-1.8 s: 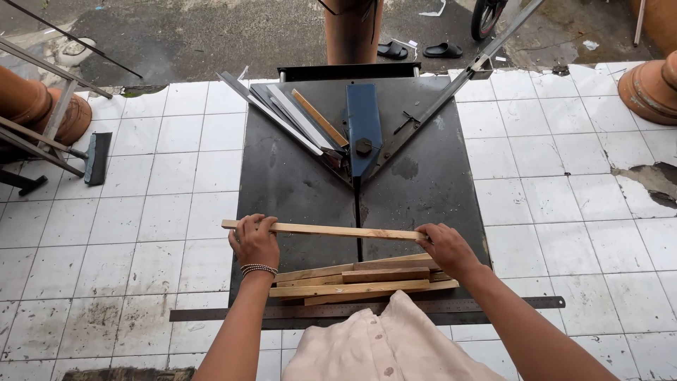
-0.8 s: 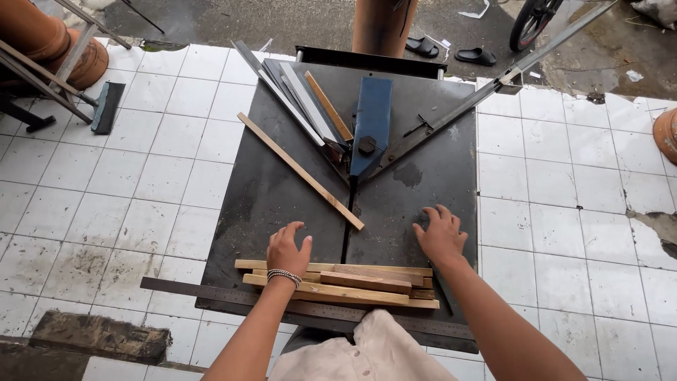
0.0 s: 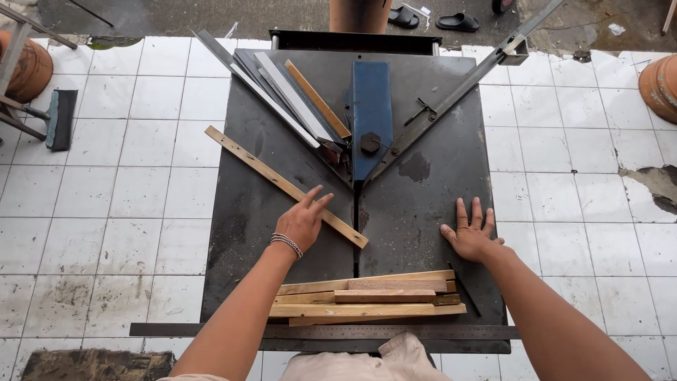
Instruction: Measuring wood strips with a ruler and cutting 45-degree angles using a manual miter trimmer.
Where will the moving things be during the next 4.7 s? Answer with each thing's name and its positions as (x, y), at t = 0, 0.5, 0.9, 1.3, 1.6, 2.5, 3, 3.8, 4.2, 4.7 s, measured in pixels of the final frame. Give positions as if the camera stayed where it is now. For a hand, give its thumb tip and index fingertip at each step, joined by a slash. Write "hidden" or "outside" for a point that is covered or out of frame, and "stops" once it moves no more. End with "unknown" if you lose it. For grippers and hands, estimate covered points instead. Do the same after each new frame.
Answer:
long light wood strip: (287, 187) (279, 191) (279, 193) (290, 160) (296, 143) stops
left hand: (319, 216)/(332, 195) (312, 224)/(322, 213) (325, 221)/(287, 193) (327, 190)/(298, 164) (330, 176)/(303, 150) (313, 163)/(295, 142) (334, 183)/(318, 160) (339, 186)/(319, 161) (334, 185)/(316, 159) (357, 212)/(322, 171)
right hand: (445, 225)/(459, 203) (444, 225)/(459, 203) (445, 226)/(459, 203) (444, 226)/(459, 204) (444, 226)/(459, 204) (427, 218)/(451, 196) stops

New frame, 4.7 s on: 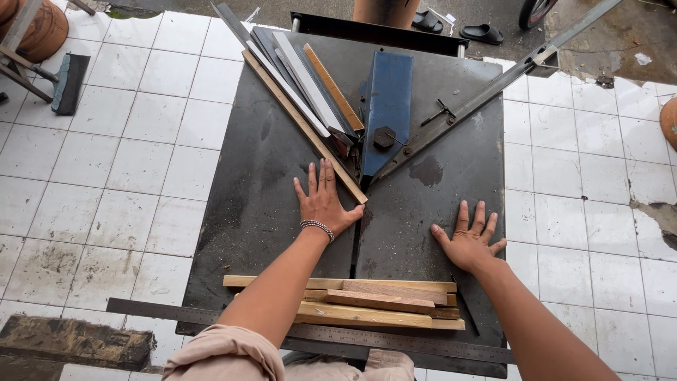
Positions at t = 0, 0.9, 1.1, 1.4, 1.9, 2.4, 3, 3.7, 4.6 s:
left hand: (361, 209)/(330, 161) (357, 202)/(337, 164) (356, 201)/(337, 167) (327, 175)/(314, 151) (336, 171)/(322, 146) (340, 174)/(319, 144) (361, 206)/(326, 150) (357, 207)/(326, 152) (343, 198)/(328, 152)

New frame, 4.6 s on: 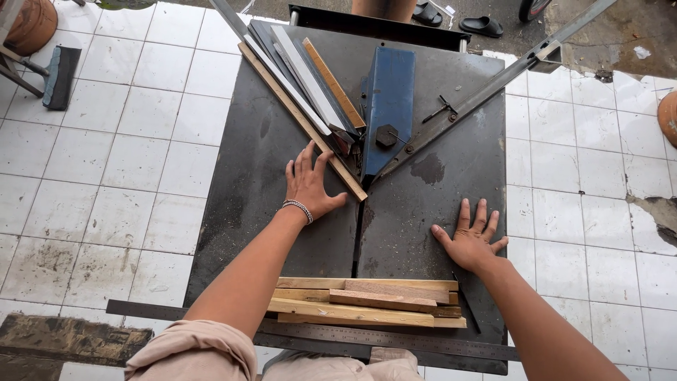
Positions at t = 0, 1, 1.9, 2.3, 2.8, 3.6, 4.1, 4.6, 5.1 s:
left hand: (346, 198)/(331, 152) (343, 174)/(312, 136) (342, 174)/(313, 134) (343, 175)/(313, 134) (344, 173)/(313, 133) stops

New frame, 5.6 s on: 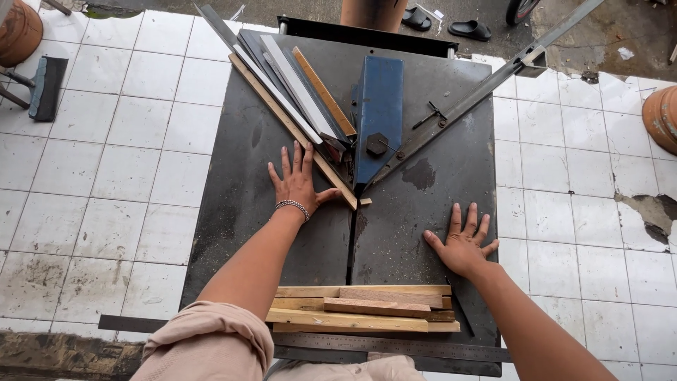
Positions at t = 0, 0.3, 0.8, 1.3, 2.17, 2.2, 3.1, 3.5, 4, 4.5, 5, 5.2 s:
long light wood strip: (294, 131) (295, 133) (294, 133) (294, 134) (294, 134) (295, 134) (295, 134) (296, 134) (296, 136) (296, 146) (320, 214) (350, 251)
left hand: (341, 192)/(310, 144) (341, 192)/(311, 146) (341, 191)/(309, 146) (341, 191)/(308, 145) (342, 191)/(309, 145) (342, 191)/(309, 145) (341, 190)/(309, 145) (341, 190)/(309, 145) (342, 193)/(310, 148) (320, 214)/(330, 188) (387, 227)/(393, 215) (457, 239)/(450, 224)

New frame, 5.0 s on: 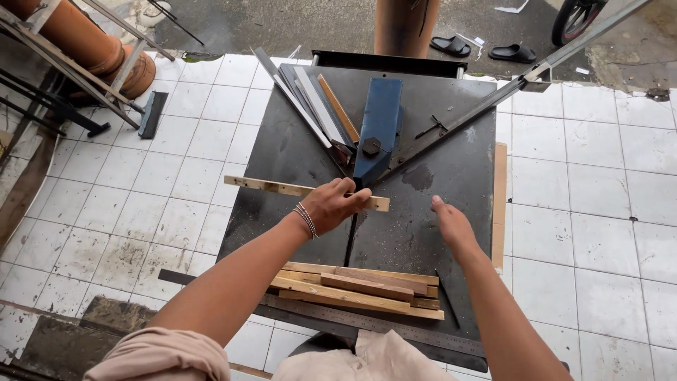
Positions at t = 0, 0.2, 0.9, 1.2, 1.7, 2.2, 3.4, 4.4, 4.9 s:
long light wood strip: (307, 192) (308, 206) (252, 269) (267, 313) (248, 358) (270, 345) (303, 277) (260, 244) (214, 251)
long steel ruler: (344, 319) (344, 319) (344, 319) (344, 319) (345, 316) (342, 322) (386, 335) (393, 286) (372, 272)
thin black pen: (447, 300) (447, 300) (447, 300) (447, 300) (447, 300) (447, 300) (437, 297) (393, 267) (366, 249)
left hand: (361, 207)/(365, 196) (392, 205)/(387, 193) (160, 191)/(185, 195) (208, 269)/(227, 276) (180, 330)/(203, 332) (188, 314)/(209, 316) (227, 217)/(250, 226) (153, 211)/(180, 208) (110, 244)/(137, 234)
right hand: (432, 197)/(431, 207) (420, 186)/(402, 182) (306, 302)/(305, 278) (288, 339)/(292, 324) (311, 334)/(302, 318) (305, 349)/(298, 324) (437, 318)/(442, 315) (303, 249)/(312, 268) (305, 282)/(329, 276)

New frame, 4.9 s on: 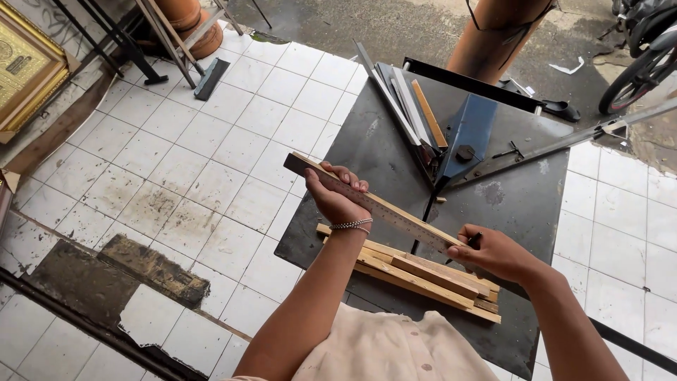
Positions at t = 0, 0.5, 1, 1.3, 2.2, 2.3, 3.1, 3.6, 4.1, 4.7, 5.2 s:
long light wood strip: (381, 202) (393, 202) (406, 199) (408, 196) (407, 187) (403, 182) (385, 179) (376, 189) stops
long steel ruler: (487, 261) (490, 261) (497, 259) (499, 257) (504, 253) (503, 247) (500, 238) (502, 248) stops
thin black pen: (473, 241) (495, 244) (506, 246) (508, 246) (500, 239) (504, 237) (514, 217) (530, 206) (543, 236) (529, 220) (526, 217)
left hand: (306, 172)/(329, 169) (304, 167)/(337, 173) (313, 160)/(352, 165) (318, 155)/(355, 159) (319, 144)/(354, 151) (309, 134)/(343, 144) (286, 130)/(311, 136) (279, 150)/(302, 153) (278, 156)/(301, 159) stops
right hand: (448, 251)/(464, 251) (465, 252)/(477, 252) (475, 253)/(490, 254) (477, 251)/(492, 252) (474, 243)/(482, 247) (476, 240)/(482, 246) (536, 229)/(525, 205) (544, 216)/(540, 190) (534, 217)/(537, 216) (510, 227)/(508, 221) (512, 223)/(508, 218)

